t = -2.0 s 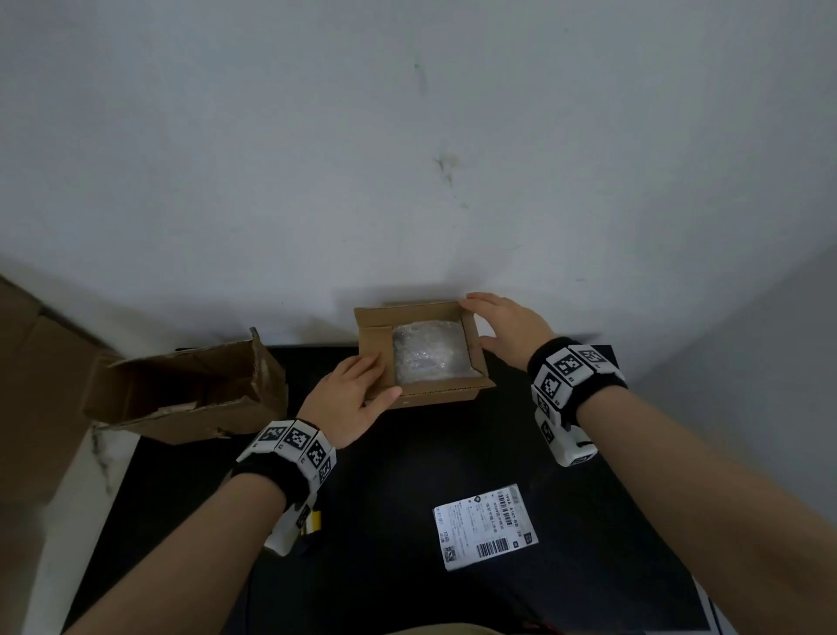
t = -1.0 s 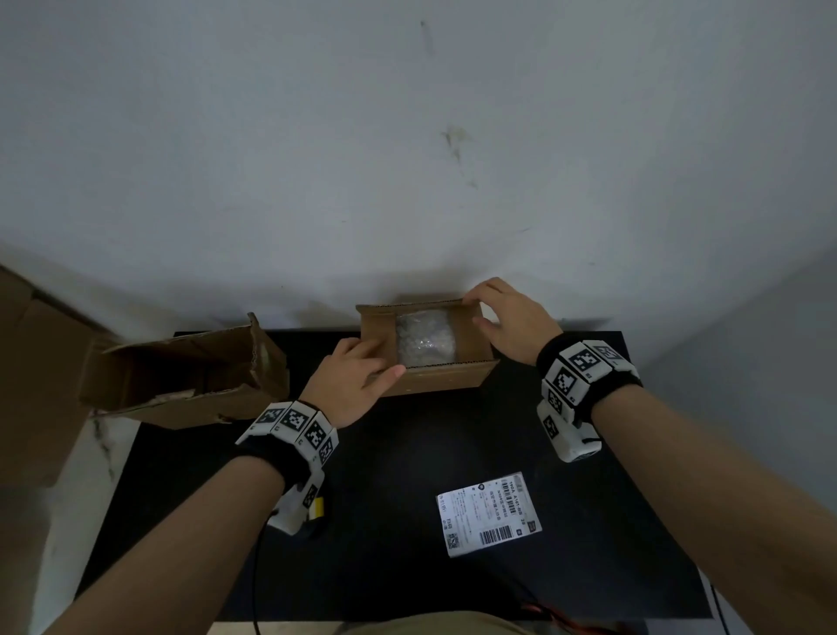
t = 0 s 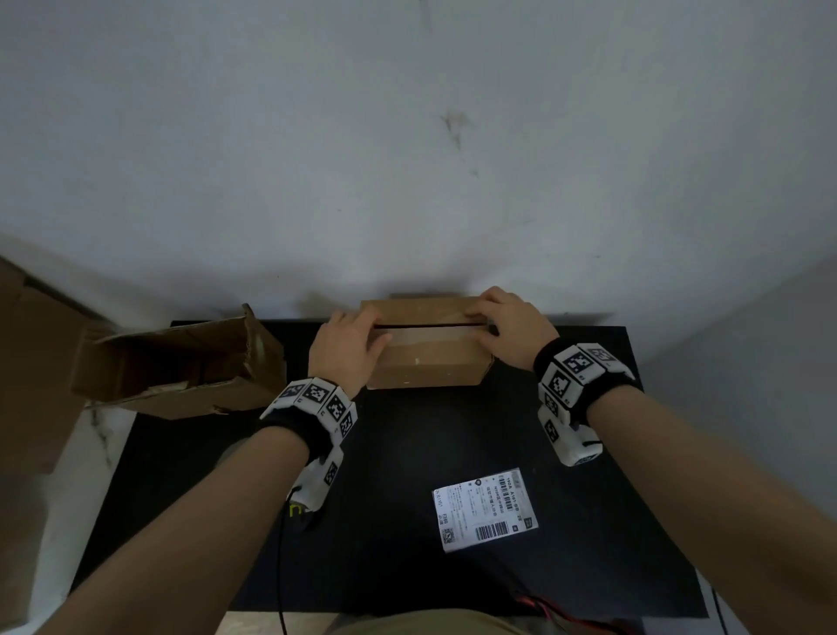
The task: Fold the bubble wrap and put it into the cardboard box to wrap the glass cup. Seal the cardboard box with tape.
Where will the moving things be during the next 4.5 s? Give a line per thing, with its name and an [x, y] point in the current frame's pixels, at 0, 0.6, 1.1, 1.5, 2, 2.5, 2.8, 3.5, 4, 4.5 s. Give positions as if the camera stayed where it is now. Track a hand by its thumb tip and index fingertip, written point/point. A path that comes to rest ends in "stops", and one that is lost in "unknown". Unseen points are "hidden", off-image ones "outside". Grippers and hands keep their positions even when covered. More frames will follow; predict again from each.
small brown cardboard box: [425, 343] [423, 341] [425, 342] [426, 349] [407, 357] [421, 354] stops
roll of clear tape with green core: [233, 453] [233, 453] [233, 453] [233, 453] [233, 453] [233, 453] [239, 483] [245, 482] [273, 449] [294, 416]
left hand: [389, 332]/[381, 321] [408, 361]/[397, 317] [409, 361]/[397, 320] [392, 374]/[395, 312] [366, 357]/[375, 331] [271, 430]/[278, 417] [232, 494]/[244, 477] [247, 504]/[259, 490] [276, 450]/[283, 440] [280, 385]/[296, 398]
right hand: [473, 330]/[465, 311] [470, 338]/[463, 313] [460, 349]/[458, 325] [466, 332]/[457, 314] [423, 345]/[421, 326] [317, 428]/[319, 403] [289, 474]/[292, 452] [282, 488]/[282, 457] [282, 436]/[270, 399] [302, 407]/[279, 375]

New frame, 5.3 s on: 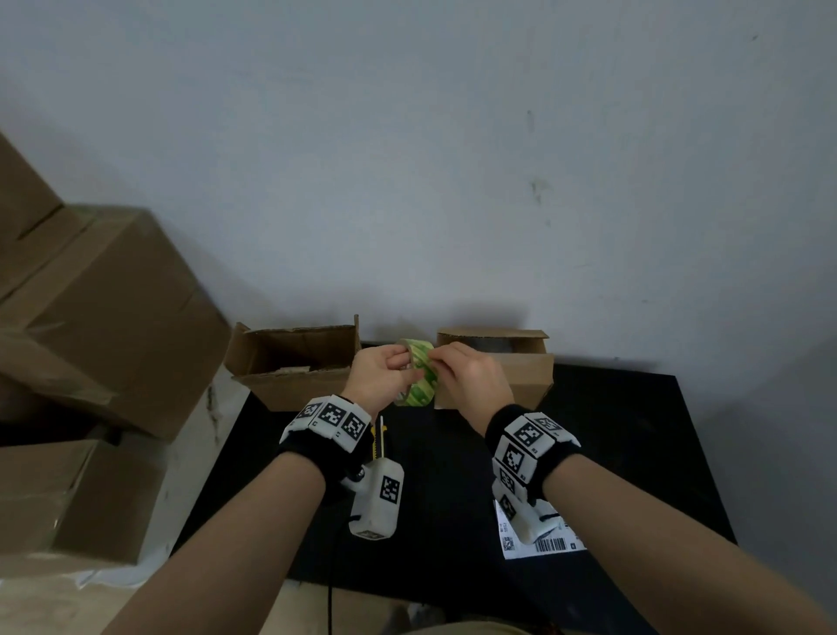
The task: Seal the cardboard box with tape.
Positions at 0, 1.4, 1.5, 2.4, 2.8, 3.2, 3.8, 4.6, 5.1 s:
small brown cardboard box: [504, 367] [504, 367] [504, 367] [504, 367] [504, 367] [485, 369] [487, 367] [496, 364] [489, 362]
roll of clear tape with green core: [415, 373] [424, 360] [428, 358] [414, 338] [415, 349] [437, 332] [462, 331] [466, 330] [469, 330]
left hand: [423, 376]/[422, 350] [439, 359]/[430, 375] [441, 359]/[429, 375] [438, 332]/[427, 331] [435, 334]/[431, 338] [452, 316]/[446, 323] [472, 320]/[467, 326] [487, 324]/[482, 330] [456, 329]/[453, 291]
right hand: [433, 364]/[429, 360] [460, 332]/[457, 334] [472, 330]/[469, 330] [517, 329]/[524, 326] [512, 358]/[516, 334] [516, 361]/[528, 318] [535, 347]/[534, 332] [539, 334]/[539, 342] [542, 343]/[544, 351]

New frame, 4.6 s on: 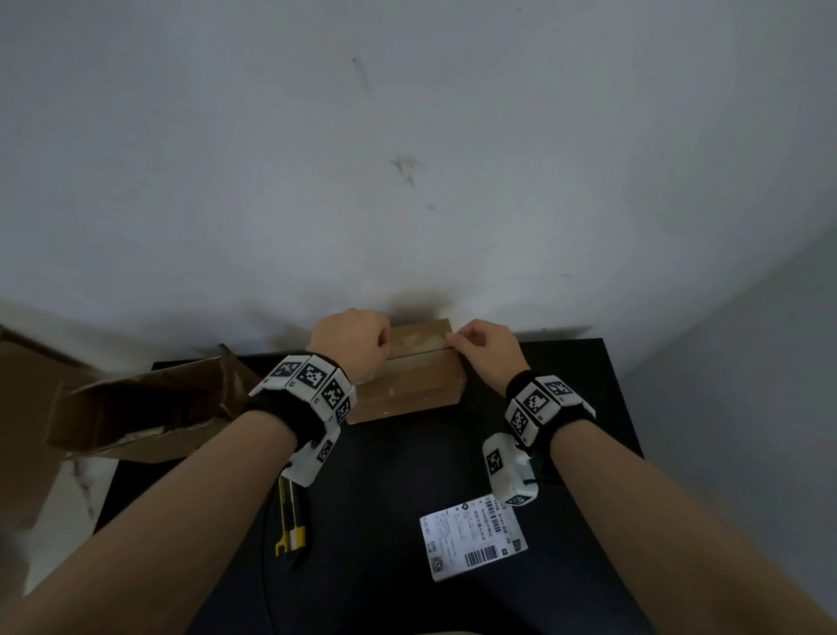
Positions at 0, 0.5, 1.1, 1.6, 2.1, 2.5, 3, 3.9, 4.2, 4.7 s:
small brown cardboard box: [408, 371] [399, 371] [402, 371] [401, 370] [401, 369] [400, 368] [395, 371] [398, 370] [412, 373] [429, 370]
roll of clear tape with green core: [353, 356] [359, 352] [358, 350] [355, 349] [355, 348] [353, 348] [355, 349] [356, 350] [354, 353] [335, 352]
left hand: [385, 336]/[381, 343] [346, 349]/[338, 299] [337, 360]/[325, 347] [336, 363]/[325, 352] [335, 364]/[328, 353] [332, 360]/[328, 349] [336, 364]/[329, 351] [329, 362]/[336, 348] [330, 354]/[334, 344] [357, 342]/[341, 353]
right hand: [449, 334]/[452, 341] [454, 343]/[457, 353] [472, 341]/[465, 345] [468, 342]/[462, 357] [459, 339]/[453, 352] [463, 330]/[454, 336] [411, 405]/[422, 312] [414, 407]/[418, 324] [427, 408]/[429, 324] [439, 406]/[445, 323]

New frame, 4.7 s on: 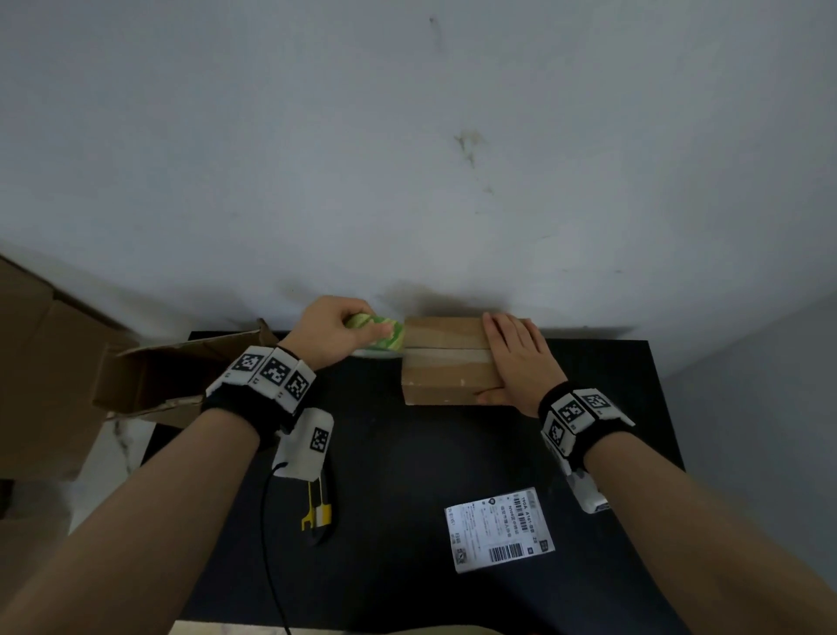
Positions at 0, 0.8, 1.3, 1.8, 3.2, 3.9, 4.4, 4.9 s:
small brown cardboard box: [463, 360] [454, 369] [448, 367] [454, 372] [477, 382] [418, 393] [404, 395] [394, 408]
roll of clear tape with green core: [374, 335] [357, 341] [347, 340] [355, 345] [373, 406] [313, 421] stops
yellow and black utility knife: [319, 498] [319, 498] [319, 498] [319, 498] [319, 498] [319, 498] [319, 498] [309, 482]
left hand: [397, 327]/[380, 337] [372, 324]/[364, 328] [365, 325]/[355, 330] [372, 330]/[363, 336] [385, 397]/[395, 386] [328, 423]/[334, 404] [329, 425]/[333, 409] [331, 422]/[335, 402]
right hand: [473, 398]/[485, 313] [459, 413]/[463, 314] [399, 402]/[426, 313] [409, 405]/[418, 323] [409, 423]/[402, 370] [355, 441]/[342, 387] [352, 449]/[354, 377] [295, 489]/[333, 460]

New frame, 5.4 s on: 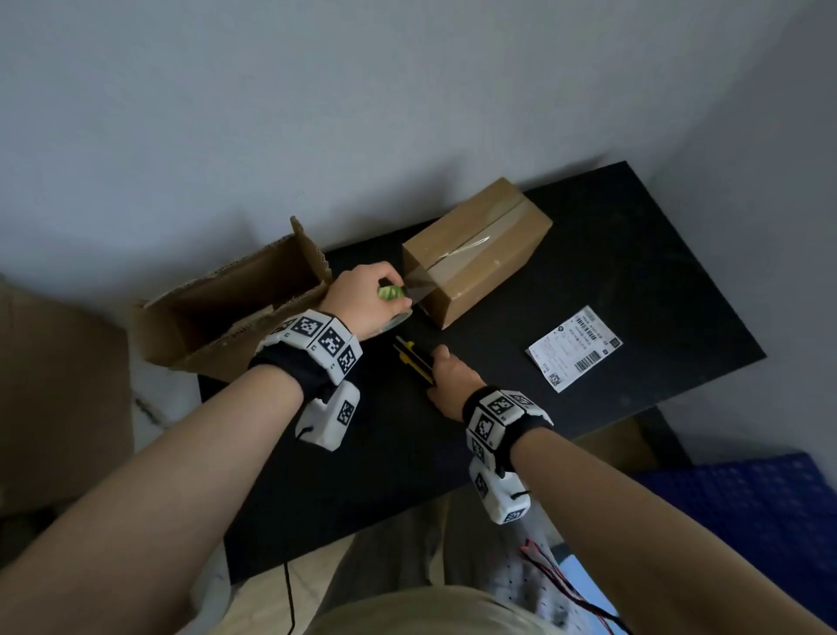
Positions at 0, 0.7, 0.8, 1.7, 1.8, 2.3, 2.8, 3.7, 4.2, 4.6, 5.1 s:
small brown cardboard box: [476, 251] [476, 251] [476, 251] [476, 251] [476, 251] [476, 251] [473, 236] [456, 237] stops
roll of clear tape with green core: [390, 304] [394, 323] [397, 324] [405, 322] [406, 320] [406, 321] [407, 317] [432, 322] [428, 328] [441, 325] [449, 307]
yellow and black utility knife: [418, 364] [456, 322] [448, 324] [457, 366] [454, 376] [459, 382] stops
left hand: [411, 299]/[402, 283] [401, 287]/[406, 293] [400, 287]/[409, 293] [404, 290]/[408, 292] [404, 291]/[408, 293] [409, 294]/[408, 293] [412, 303]/[414, 298] [437, 302]/[439, 301] [430, 306]/[431, 302] [436, 309]/[445, 296] [456, 298]/[439, 257]
right hand: [431, 391]/[434, 357] [468, 354]/[462, 317] [469, 353]/[459, 316] [480, 389]/[471, 366] [474, 395]/[463, 372] [470, 337]/[475, 321] [493, 307]/[450, 254] [484, 307]/[466, 240] [476, 288]/[465, 257] [503, 292]/[476, 227] [464, 282]/[465, 284]

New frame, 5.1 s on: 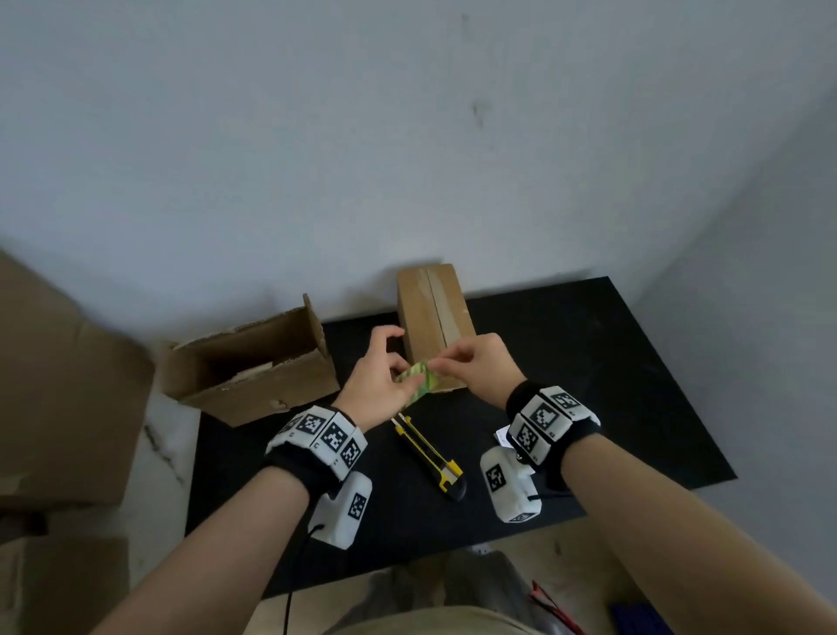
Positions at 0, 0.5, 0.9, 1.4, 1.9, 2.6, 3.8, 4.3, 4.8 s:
small brown cardboard box: [435, 321] [435, 321] [435, 321] [435, 321] [435, 321] [433, 322] [421, 335] stops
roll of clear tape with green core: [415, 381] [410, 388] [394, 379] [395, 376] [397, 381] [380, 377] [369, 397] [363, 391] [363, 391]
yellow and black utility knife: [429, 454] [429, 454] [429, 454] [429, 454] [429, 454] [429, 454] [419, 424] [409, 411] [392, 400]
left hand: [420, 374]/[412, 339] [421, 374]/[410, 387] [409, 347]/[396, 365] [410, 350]/[399, 362] [414, 353]/[404, 372] [398, 376]/[397, 362] [379, 371]/[383, 373] [371, 370]/[374, 372] [374, 372]/[376, 377]
right hand: [430, 362]/[431, 364] [479, 345]/[474, 355] [491, 342]/[489, 349] [482, 345]/[485, 357] [477, 345]/[475, 317] [428, 384]/[410, 340] [408, 442]/[428, 413] [398, 432]/[417, 410] [400, 435]/[410, 414]

